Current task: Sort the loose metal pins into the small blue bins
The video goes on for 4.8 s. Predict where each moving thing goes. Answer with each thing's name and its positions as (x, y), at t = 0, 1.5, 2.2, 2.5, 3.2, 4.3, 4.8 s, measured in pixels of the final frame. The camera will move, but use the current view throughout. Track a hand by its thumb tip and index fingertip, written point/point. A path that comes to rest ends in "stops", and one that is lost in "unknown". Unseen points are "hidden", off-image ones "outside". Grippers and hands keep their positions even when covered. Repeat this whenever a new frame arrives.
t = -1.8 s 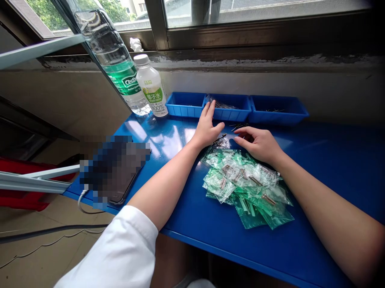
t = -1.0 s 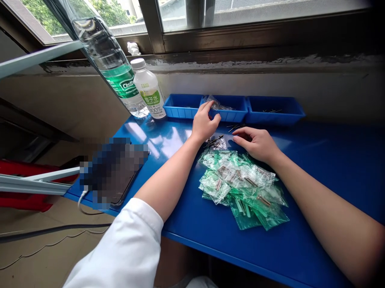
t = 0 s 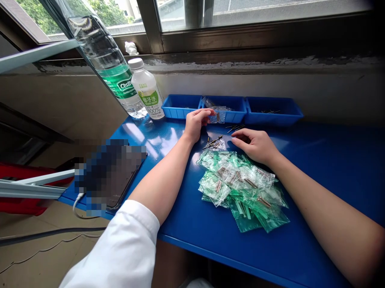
clear plastic bag: (217, 113) (216, 105) stops
thin metal pin: hidden hidden hidden hidden (230, 134) (231, 130) (258, 107)
left hand: (209, 111)/(214, 112) (217, 123)/(219, 124) (217, 135)/(218, 133) (221, 134)/(219, 134) (230, 134)/(228, 134) (230, 129)/(227, 133) (219, 121)/(221, 117)
right hand: (231, 139)/(230, 139) (233, 140)/(230, 137) (233, 140)/(230, 138) (233, 140)/(230, 139) (232, 137)/(229, 137) (236, 143)/(232, 131) (255, 126)/(258, 105)

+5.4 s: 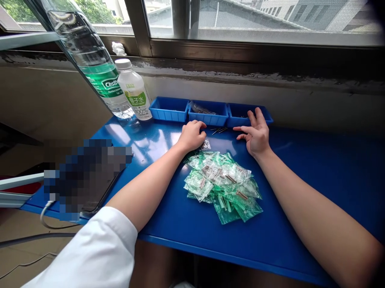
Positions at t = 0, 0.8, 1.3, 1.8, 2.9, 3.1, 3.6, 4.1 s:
left hand: (202, 132)/(207, 129) (213, 142)/(218, 141) (216, 138)/(215, 139) (213, 133)/(214, 132) (217, 142)/(216, 133) (218, 141)/(216, 133) (216, 142)/(216, 134) (214, 138)/(214, 138)
right hand: (240, 127)/(251, 102) (222, 137)/(217, 135) (222, 135)/(221, 138) (222, 135)/(222, 136) (252, 118)/(247, 122) (227, 131)/(227, 126) (221, 138)/(219, 129) (222, 137)/(222, 135)

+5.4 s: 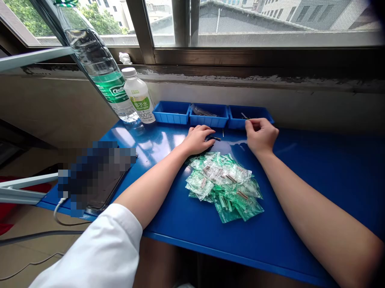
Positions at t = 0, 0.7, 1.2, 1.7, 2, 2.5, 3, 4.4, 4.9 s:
thin metal pin: (216, 138) (219, 139) (218, 141) (219, 138) (251, 118) hidden hidden hidden hidden
left hand: (214, 139)/(216, 132) (214, 142)/(218, 143) (214, 142)/(218, 143) (214, 138)/(215, 139) (211, 137)/(214, 137) (211, 138)/(214, 138) (212, 138)/(214, 138) (161, 126)/(139, 123) (220, 143)/(218, 141)
right hand: (247, 121)/(247, 122) (235, 129)/(234, 127) (221, 139)/(220, 142) (223, 136)/(222, 138) (255, 119)/(254, 122) (263, 116)/(261, 125) (218, 141)/(217, 135) (222, 137)/(221, 141) (223, 137)/(221, 141)

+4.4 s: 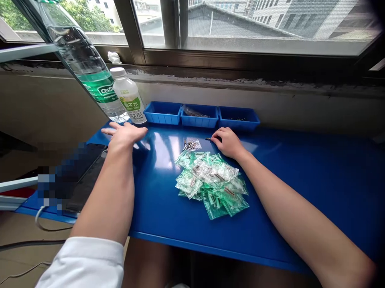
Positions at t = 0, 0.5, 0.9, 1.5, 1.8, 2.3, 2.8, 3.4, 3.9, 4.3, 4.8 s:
thin metal pin: (209, 139) (209, 139) (208, 136) (222, 116) (239, 114) hidden hidden hidden hidden hidden hidden
left hand: (152, 127)/(129, 124) (210, 143)/(208, 142) (206, 136)/(207, 138) (202, 131)/(200, 128) (179, 126)/(174, 122) (102, 175)/(74, 152) (102, 191)/(82, 167) (101, 191)/(83, 174) (119, 179)/(107, 163) (129, 175)/(118, 158) (203, 137)/(199, 135)
right hand: (212, 138)/(212, 141) (213, 137)/(211, 141) (209, 136)/(209, 137) (220, 132)/(221, 113) (229, 129)/(239, 110) (228, 130)/(236, 111) (227, 130)/(233, 113) (226, 130)/(230, 115) (226, 131)/(229, 116) (226, 130)/(227, 116) (207, 147)/(200, 138)

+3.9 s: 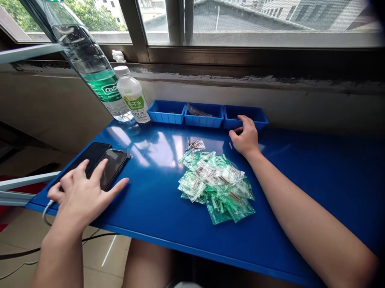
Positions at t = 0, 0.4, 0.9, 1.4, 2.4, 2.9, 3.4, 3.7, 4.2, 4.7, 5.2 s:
small clear bag of pins: (196, 145) (196, 145) (198, 146) (201, 147) (207, 148) (214, 146) (210, 148) (207, 148) (203, 149) (198, 149) (198, 149)
thin metal pin: hidden hidden hidden hidden hidden hidden hidden (212, 146) (224, 131) (234, 118) (243, 119)
left hand: (122, 179)/(111, 162) (132, 175)/(121, 157) (208, 137)/(203, 135) (207, 137)/(206, 139) (207, 143)/(208, 144) (216, 125)/(212, 137) (216, 117)/(216, 128) (213, 110)/(212, 121) (225, 123)/(217, 129) (207, 135)/(208, 133) (208, 144)/(208, 145)
right hand: (231, 131)/(235, 115) (231, 131)/(233, 116) (211, 147)/(204, 138) (211, 148)/(207, 148) (213, 144)/(209, 146) (208, 145)/(206, 144) (203, 150)/(204, 149) (201, 148)/(205, 151) (206, 147)/(212, 150) (240, 119)/(238, 119) (247, 121)/(246, 124)

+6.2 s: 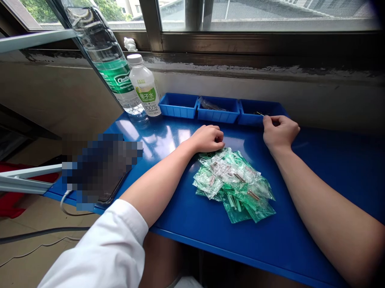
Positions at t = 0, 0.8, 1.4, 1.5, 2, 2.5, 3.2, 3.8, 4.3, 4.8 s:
left hand: (223, 144)/(218, 146) (228, 131)/(221, 138) (177, 172)/(175, 169) (135, 174)/(126, 168) (130, 173)/(116, 165) (114, 185)/(98, 170) (105, 191)/(102, 182) (111, 186)/(97, 175) (208, 149)/(200, 152) (213, 137)/(212, 140)
right hand: (265, 117)/(264, 121) (263, 118)/(262, 122) (268, 116)/(266, 122) (270, 115)/(268, 122) (269, 116)/(266, 122) (268, 117)/(265, 122) (266, 118)/(265, 123) (266, 118)/(264, 123) (267, 116)/(264, 122) (257, 117)/(258, 130)

